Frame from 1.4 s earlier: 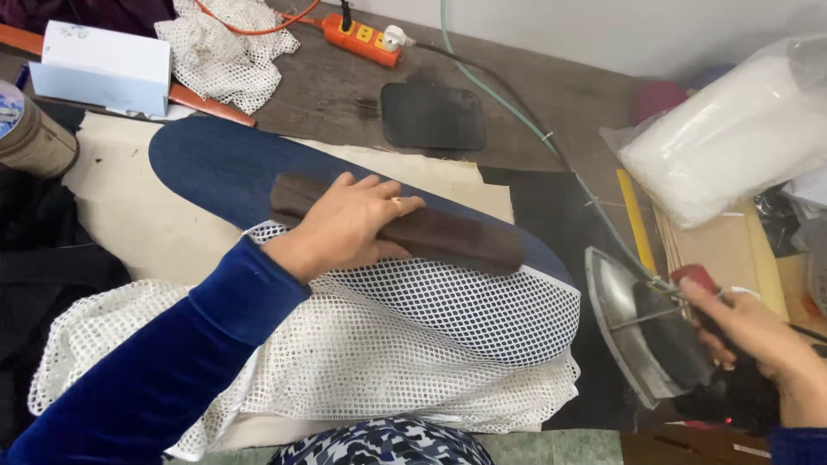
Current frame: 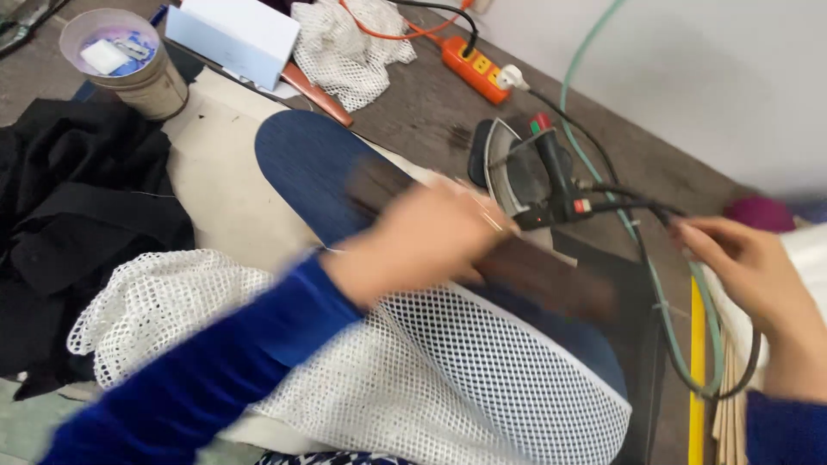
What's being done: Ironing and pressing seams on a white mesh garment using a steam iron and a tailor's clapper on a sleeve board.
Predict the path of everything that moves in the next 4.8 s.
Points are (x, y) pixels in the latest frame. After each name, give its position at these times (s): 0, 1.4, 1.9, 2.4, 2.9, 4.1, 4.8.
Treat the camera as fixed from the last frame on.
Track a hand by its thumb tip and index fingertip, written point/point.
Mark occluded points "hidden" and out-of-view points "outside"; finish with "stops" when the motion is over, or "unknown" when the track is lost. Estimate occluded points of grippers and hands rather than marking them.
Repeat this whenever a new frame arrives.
steam iron: (532, 178) (532, 178) (532, 178) (532, 178) (532, 178) (658, 244) (620, 423)
dark wooden tailor's clapper: (481, 242) (354, 175) stops
white mesh garment: (375, 368) (400, 378) (431, 380) (405, 357) (417, 359) (407, 356) (386, 368)
left hand: (475, 274)/(498, 235) (387, 321)/(403, 297) (255, 310)/(276, 295) (328, 207)/(323, 219) (364, 212)/(349, 211) (356, 224)/(332, 219) (356, 227)/(339, 222)
right hand: (683, 231)/(675, 227) (583, 336)/(579, 346) (749, 434)/(749, 421) (648, 420)/(636, 426) (629, 410)/(627, 413) (668, 194)/(693, 258) (622, 402)/(671, 443)

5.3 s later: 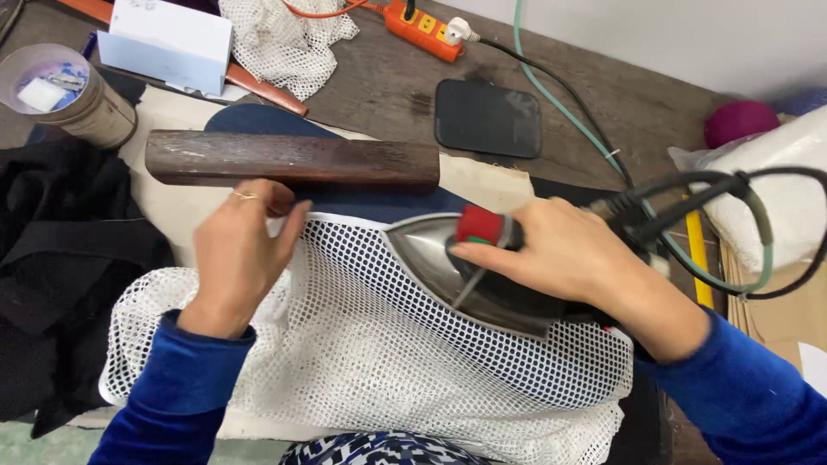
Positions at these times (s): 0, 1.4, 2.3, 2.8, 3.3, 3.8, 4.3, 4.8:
steam iron: (491, 271) (535, 289) (629, 347) (757, 384) (566, 159) (497, 123) stops
dark wooden tailor's clapper: (293, 161) (275, 150) (373, 221) (488, 239) (512, 278) (505, 270) (522, 190) (429, 203)
white mesh garment: (368, 342) (373, 359) stops
left hand: (302, 208)/(288, 201) (308, 180)/(303, 119) (396, 257)/(416, 190) (498, 283)/(524, 229) (529, 322)/(544, 263) (545, 288)/(533, 270) (521, 245)/(561, 157) (457, 244)/(475, 173)
right hand: (453, 246)/(497, 250) (516, 252)/(567, 274) (617, 288)/(680, 334) (790, 319)/(799, 376) (562, 125)/(583, 134) (499, 99)/(524, 92) (775, 248)/(750, 253) (767, 320)/(742, 312)

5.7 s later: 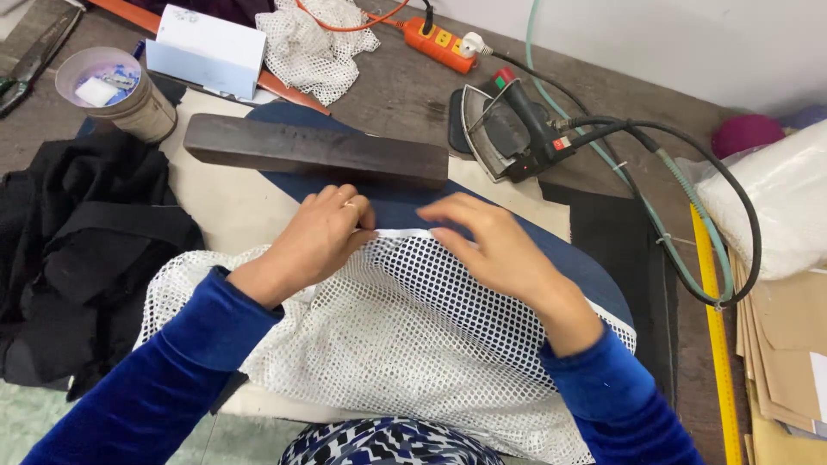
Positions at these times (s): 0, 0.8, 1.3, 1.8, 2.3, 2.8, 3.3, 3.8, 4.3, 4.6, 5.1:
steam iron: (510, 129) (510, 129) (510, 129) (510, 129) (510, 129) (532, 126) (689, 303) (594, 311) (466, 246) (473, 251) (650, 338)
dark wooden tailor's clapper: (317, 151) (317, 151) (317, 151) (317, 151) (317, 151) (317, 151) (317, 151) (317, 151) (317, 151) (298, 157) (300, 158)
white mesh garment: (401, 336) (448, 339) (464, 355) (423, 331) (414, 315) (412, 309) (410, 326) (402, 327) (400, 335) stops
left hand: (369, 240)/(365, 230) (345, 252)/(347, 242) (304, 242)/(281, 256) (362, 210)/(343, 212) (366, 227)/(346, 221) (369, 220)/(347, 217) (364, 223)/(341, 221) (364, 217)/(344, 210) (314, 151)/(304, 145) (333, 151)/(329, 126) (336, 158)/(331, 135)
right hand: (434, 228)/(418, 218) outside outside (628, 328)/(628, 326) (536, 128)/(549, 112) (524, 97)/(536, 112) (716, 283)/(723, 303) (588, 293)/(630, 320) (424, 232)/(495, 232) (430, 238)/(512, 237) (655, 314)/(708, 339)

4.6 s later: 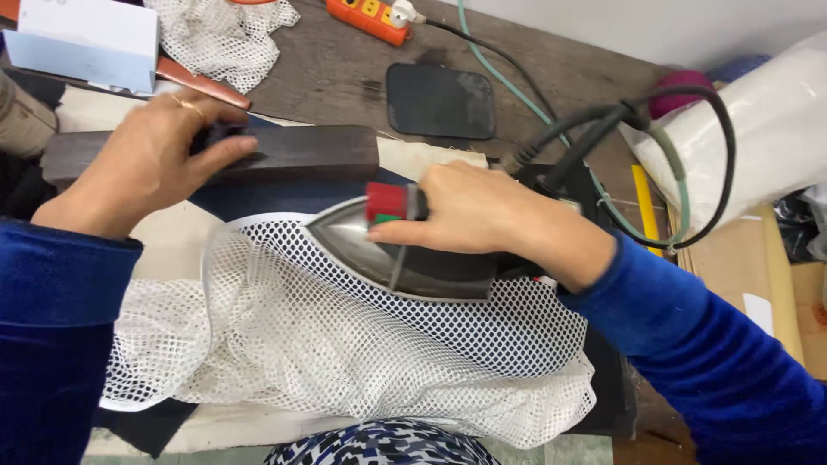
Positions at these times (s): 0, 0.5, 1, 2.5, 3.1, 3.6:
steam iron: (413, 249) (602, 307) (454, 261) (680, 327) (471, 113) (450, 95)
dark wooden tailor's clapper: (211, 156) (214, 156) (194, 147) (430, 225) (468, 246) (455, 227)
left hand: (250, 147)/(242, 117) (256, 154)/(248, 127) (214, 185)/(171, 133) (461, 263)/(490, 204) (520, 265)/(541, 253) (492, 238)/(513, 225)
right hand: (366, 239)/(456, 227) (606, 282)/(654, 301) (430, 229)/(491, 242) (707, 264)/(703, 302) (458, 85)/(475, 91) (508, 67)/(508, 61)

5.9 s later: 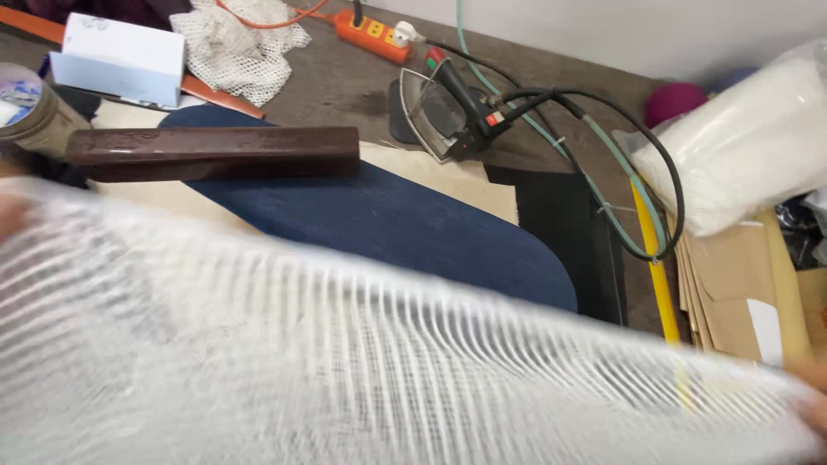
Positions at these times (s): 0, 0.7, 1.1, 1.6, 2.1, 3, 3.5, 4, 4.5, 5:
steam iron: (446, 110) (446, 110) (446, 110) (445, 107) (507, 112) (549, 287) (411, 231) (372, 229) (585, 305) (504, 267)
white mesh garment: (349, 368) (365, 319) (363, 336) stops
left hand: (137, 219)/(129, 255) (255, 191)/(235, 187) (438, 304)/(453, 245) (306, 246)/(304, 219) (292, 245)/(297, 218) (285, 241)/(296, 221) (221, 225)/(230, 206) (164, 144)/(169, 125) (246, 177)/(239, 129) (243, 179)/(245, 119)

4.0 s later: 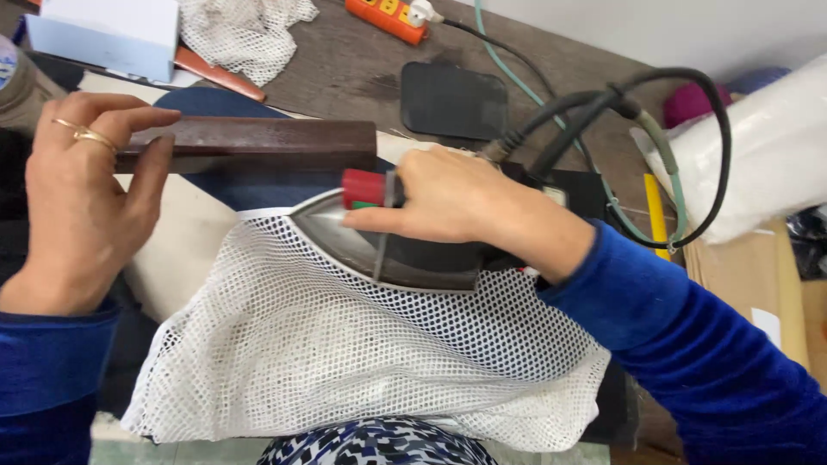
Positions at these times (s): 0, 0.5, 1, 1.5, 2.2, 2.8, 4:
steam iron: (394, 239) (610, 324) (529, 285) (354, 237) (631, 347) (562, 161) (461, 102)
dark wooden tailor's clapper: (217, 145) (210, 144) (218, 144) (218, 132) (361, 216) (469, 243) (474, 236)
left hand: (163, 134)/(170, 113) (252, 169)/(245, 116) (248, 171)/(251, 104) (254, 155)/(235, 82) (371, 247)/(404, 190) (476, 279)/(513, 229) (494, 283)/(516, 212)
right hand: (341, 224)/(383, 188) (608, 286)/(661, 308) (533, 249)/(577, 268) (332, 205)/(404, 213) (660, 282)/(698, 336) (570, 130)/(594, 144) (676, 228)/(655, 232)

